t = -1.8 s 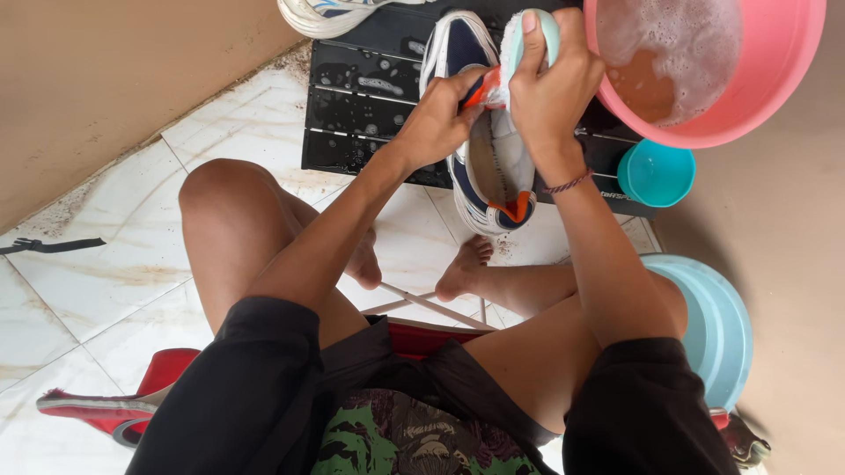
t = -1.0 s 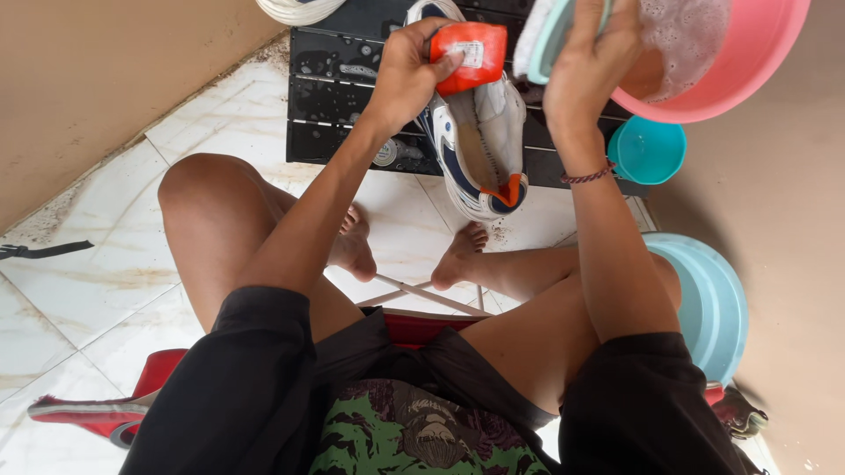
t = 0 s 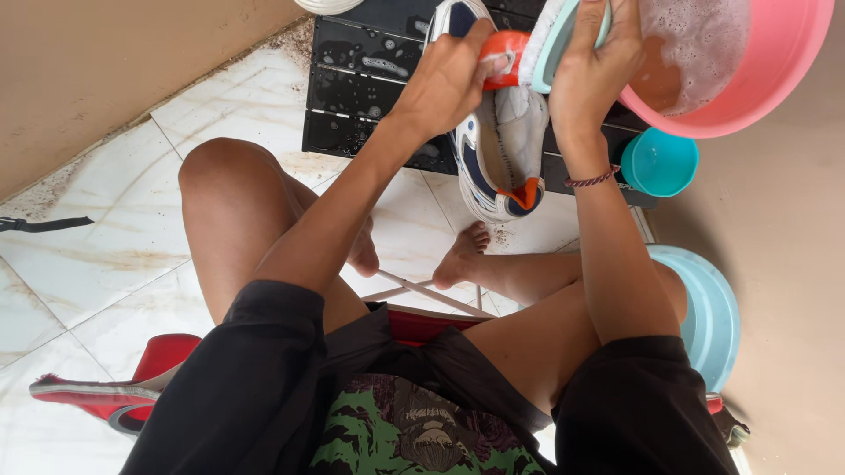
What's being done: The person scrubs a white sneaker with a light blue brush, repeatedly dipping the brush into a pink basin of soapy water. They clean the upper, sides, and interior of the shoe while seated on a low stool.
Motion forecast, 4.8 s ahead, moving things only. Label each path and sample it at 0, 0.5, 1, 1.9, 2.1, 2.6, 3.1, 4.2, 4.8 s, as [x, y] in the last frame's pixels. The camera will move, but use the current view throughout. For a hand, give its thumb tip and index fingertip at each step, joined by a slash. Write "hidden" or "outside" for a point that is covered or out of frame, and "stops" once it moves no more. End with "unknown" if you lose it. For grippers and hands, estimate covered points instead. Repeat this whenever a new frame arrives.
light blue scrub brush: [560, 40] [497, 58] [480, 61] [500, 89] [592, 47] [509, 80] [519, 65] [651, 39] [650, 44]
left hand: [492, 61]/[488, 42] [470, 33]/[480, 29] [470, 14]/[477, 45] [452, 30]/[470, 39] [482, 18]/[479, 24] [481, 21]/[486, 38] [475, 14]/[484, 21] [471, 29]/[480, 4] [468, 40]/[483, 5]
right hand: outside [515, 41]/[522, 58] [484, 46]/[487, 36] [490, 64]/[489, 56] [630, 4]/[623, 6] [498, 52]/[521, 76] [516, 38]/[534, 72] [699, 9]/[687, 50] outside/[679, 47]

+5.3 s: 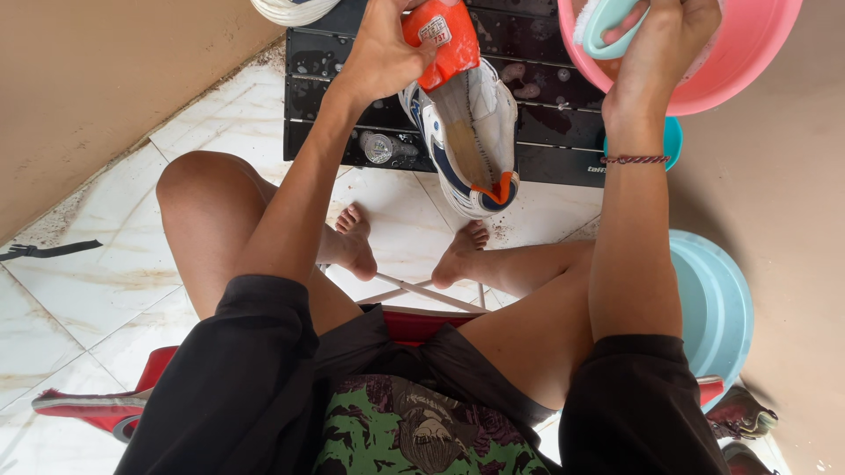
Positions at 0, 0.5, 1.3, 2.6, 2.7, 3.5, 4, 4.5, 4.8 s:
white and navy sneaker with orange tongue: [457, 103] [455, 104] [457, 101] [464, 94] [467, 92] [471, 87] stops
light blue scrub brush: [613, 21] [615, 21] [675, 17] [664, 43] [645, 49] [468, 102] [465, 105] [464, 104] [462, 111]
left hand: [433, 39]/[442, 1] [424, 36]/outside [423, 7]/[439, 6] [423, 116]/[428, 86] [429, 111]/[429, 81] [448, 88]/[460, 102] [427, 99]/[450, 110] [435, 87]/[459, 104] [425, 92]/[444, 103]
right hand: outside/[645, 19] outside/[654, 18] outside/[712, 20] [667, 11]/[693, 9] unknown

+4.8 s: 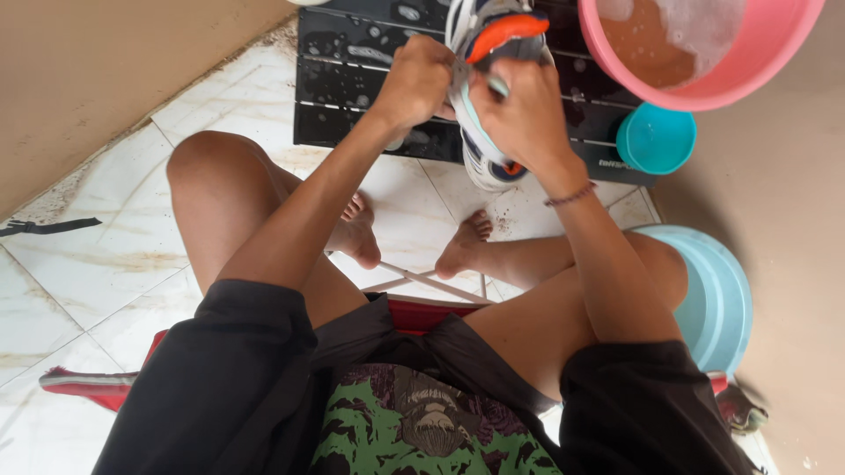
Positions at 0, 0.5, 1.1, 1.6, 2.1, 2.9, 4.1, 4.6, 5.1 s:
light blue scrub brush: [478, 100] [491, 61] [487, 97] [493, 82] [494, 104] [486, 72] [494, 60] [488, 107] [494, 109]
left hand: [440, 79]/[459, 92] [450, 73]/[457, 95] [448, 79]/[451, 101] [461, 73]/[446, 102] [456, 74]/[458, 106] [440, 86]/[449, 102] [443, 108]/[447, 115] [454, 101]/[460, 111] [465, 92]/[476, 104]
right hand: [476, 73]/[498, 100] [502, 24]/[504, 44] [495, 50]/[515, 86] [508, 35]/[510, 71] [493, 59]/[507, 96] [493, 30]/[501, 57] [513, 20]/[512, 49] [496, 53]/[509, 85] [490, 73]/[517, 101]

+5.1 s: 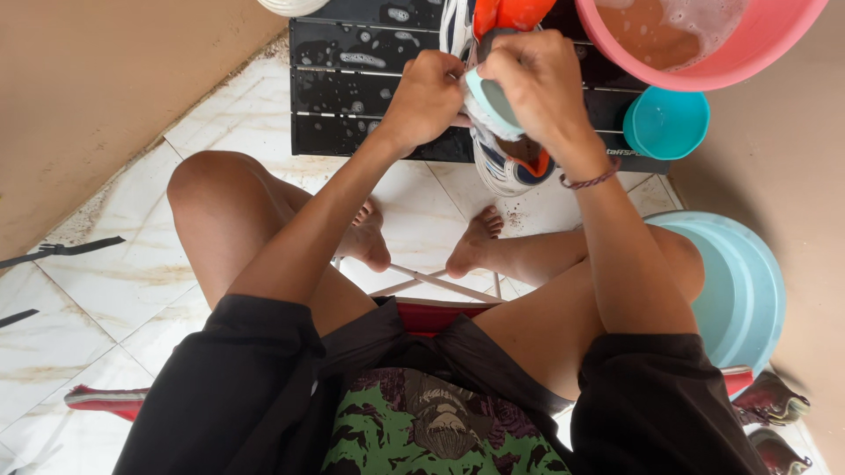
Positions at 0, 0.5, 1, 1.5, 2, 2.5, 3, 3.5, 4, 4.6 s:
light blue scrub brush: [491, 103] [493, 125] [493, 122] [489, 131] [490, 128] [486, 136] [487, 142] [498, 121] [478, 156] [489, 125]
left hand: [461, 86]/[473, 99] [450, 88]/[470, 81] [439, 92]/[456, 75] [445, 92]/[461, 74] [438, 91]/[461, 72] [446, 91]/[461, 75] [443, 91]/[463, 80] [444, 89]/[463, 80] [439, 97]/[464, 79] [440, 93]/[462, 91]
right hand: [485, 65]/[514, 93] [466, 145]/[520, 135] [465, 140]/[521, 136] [453, 153]/[506, 149] [472, 149]/[515, 140] [463, 159]/[505, 151] [469, 158]/[513, 147] [467, 150]/[515, 146] [457, 163]/[510, 158] [474, 143]/[511, 137]

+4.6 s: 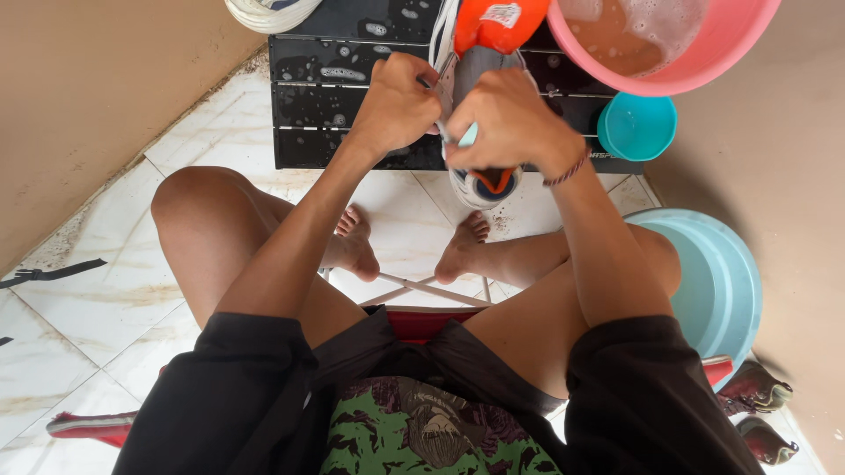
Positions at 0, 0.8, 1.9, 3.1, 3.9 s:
white and navy sneaker with orange tongue: [483, 87] [478, 95] [480, 96] [446, 95] [411, 87]
light blue scrub brush: [467, 132] [471, 67] [474, 47] [541, 45] [451, 104]
left hand: [418, 103]/[439, 100] [436, 97]/[452, 93] [427, 115]/[441, 100] [397, 85]/[412, 30] [384, 72]/[406, 53]
right hand: [453, 150]/[489, 143] [473, 32]/[485, 40] [482, 17]/[492, 43] outside/[583, 40] [425, 93]/[457, 97]

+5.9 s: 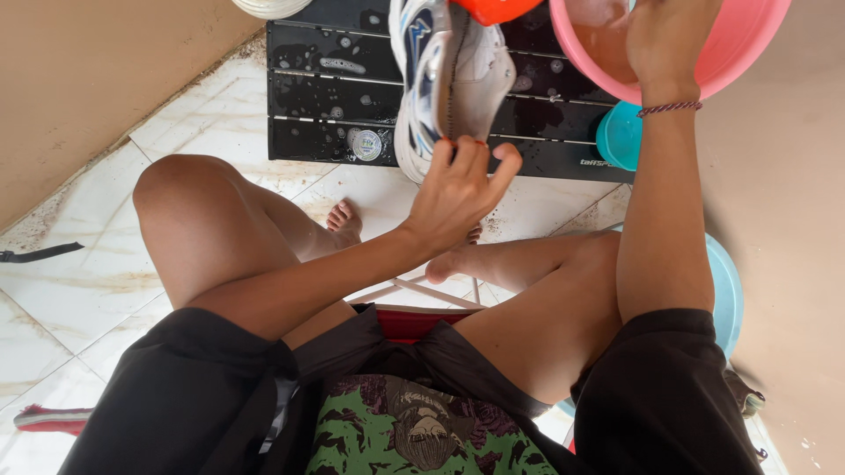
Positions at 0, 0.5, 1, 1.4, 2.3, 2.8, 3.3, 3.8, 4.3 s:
white and navy sneaker with orange tongue: [449, 74] [457, 75] [453, 76] [456, 69] [460, 82] [464, 72] [460, 79] [466, 77] [468, 78]
light blue scrub brush: hidden [663, 12] [580, 59] [507, 101] [518, 71] [502, 82] [487, 93] hidden hidden
left hand: [473, 156]/[495, 153] [494, 167]/[515, 159] [499, 157]/[493, 176] [505, 169]/[503, 172] [513, 162]/[501, 174] [509, 160]/[500, 171] [504, 159]/[499, 168] [504, 163]/[495, 174] [504, 164]/[496, 177]

